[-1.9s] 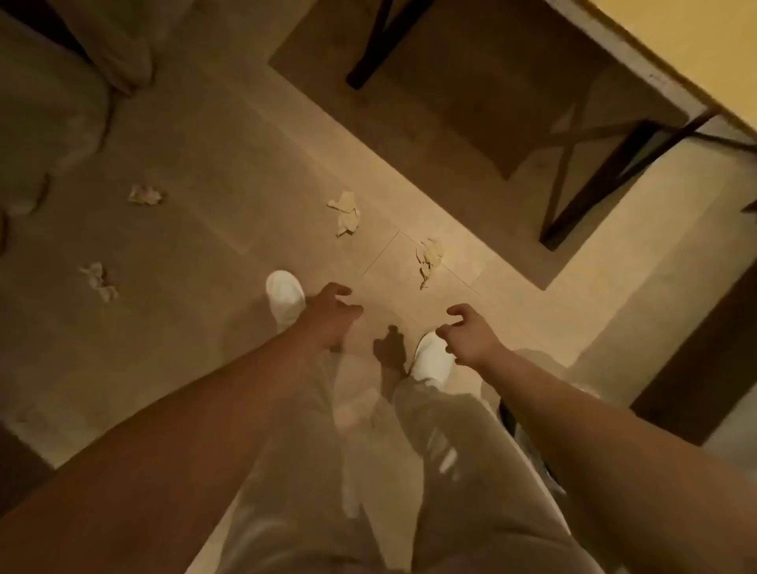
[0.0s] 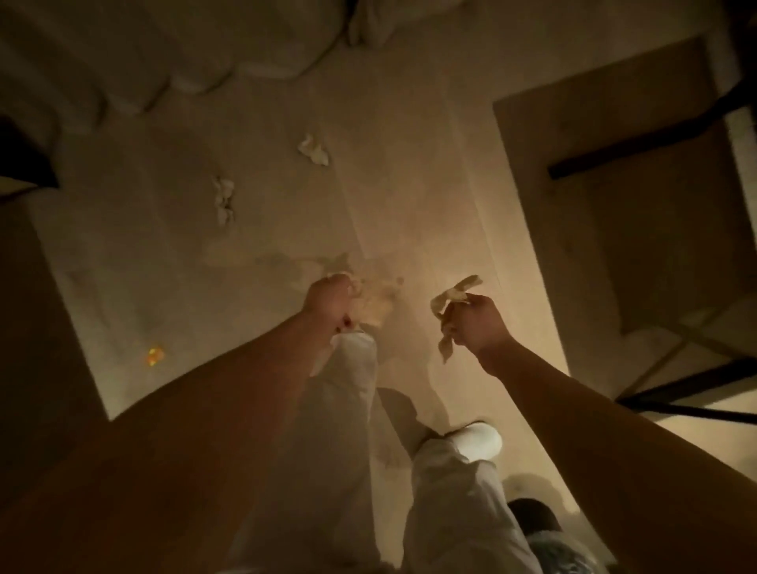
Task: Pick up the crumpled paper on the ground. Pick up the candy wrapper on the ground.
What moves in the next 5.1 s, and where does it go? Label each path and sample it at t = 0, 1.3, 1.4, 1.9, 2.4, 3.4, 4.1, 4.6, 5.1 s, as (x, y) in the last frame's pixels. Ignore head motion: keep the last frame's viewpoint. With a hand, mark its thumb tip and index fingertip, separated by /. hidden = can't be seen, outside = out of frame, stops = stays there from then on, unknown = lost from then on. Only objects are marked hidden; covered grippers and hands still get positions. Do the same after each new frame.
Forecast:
crumpled paper: (370, 302) (243, 201) (245, 208) (259, 218) (224, 197) (164, 341) hidden hidden hidden
crumpled paper: (451, 310) hidden hidden (336, 189) (288, 164) (144, 287) hidden hidden hidden
crumpled paper: (313, 149) (313, 149) (313, 149) (316, 167) hidden hidden hidden hidden hidden
left hand: (348, 278)/(354, 287) (227, 186)/(236, 195) (227, 192)/(224, 201) (243, 205)/(240, 209) (203, 177)/(217, 189) (147, 347)/(147, 340) (106, 515)/(117, 506) (157, 456)/(162, 454) (179, 421)/(183, 432)
right hand: (456, 315)/(444, 317) (302, 148)/(316, 158) (303, 153)/(311, 149) (312, 168)/(315, 168) (263, 135)/(263, 133) (138, 282)/(110, 284) (40, 431)/(73, 436) (134, 379)/(145, 371) (155, 370)/(144, 355)

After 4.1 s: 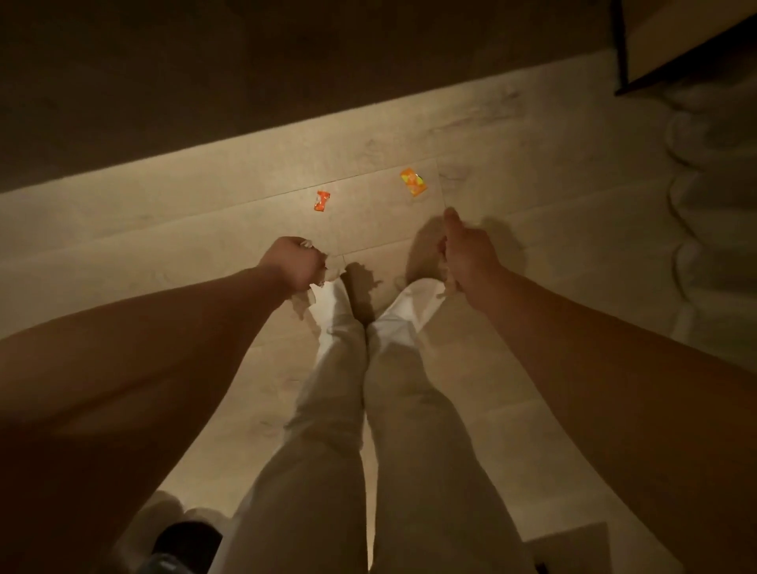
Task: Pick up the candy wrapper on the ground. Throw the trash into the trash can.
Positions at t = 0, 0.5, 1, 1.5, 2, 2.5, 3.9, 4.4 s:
red candy wrapper: (322, 201) (322, 201) (330, 199) (334, 203) (338, 214) (364, 211) outside outside
yellow-orange candy wrapper: (413, 181) (413, 181) (411, 177) (408, 190) (457, 212) (495, 327) outside outside
left hand: (315, 256)/(319, 259) (321, 220)/(318, 218) (332, 203)/(317, 203) (334, 208)/(331, 208) (339, 221)/(338, 228) (356, 242)/(349, 238) outside outside
right hand: (450, 209)/(436, 247) (416, 198)/(419, 205) (400, 185)/(416, 170) (405, 189)/(411, 189) (457, 211)/(457, 219) (479, 343)/(485, 337) outside outside

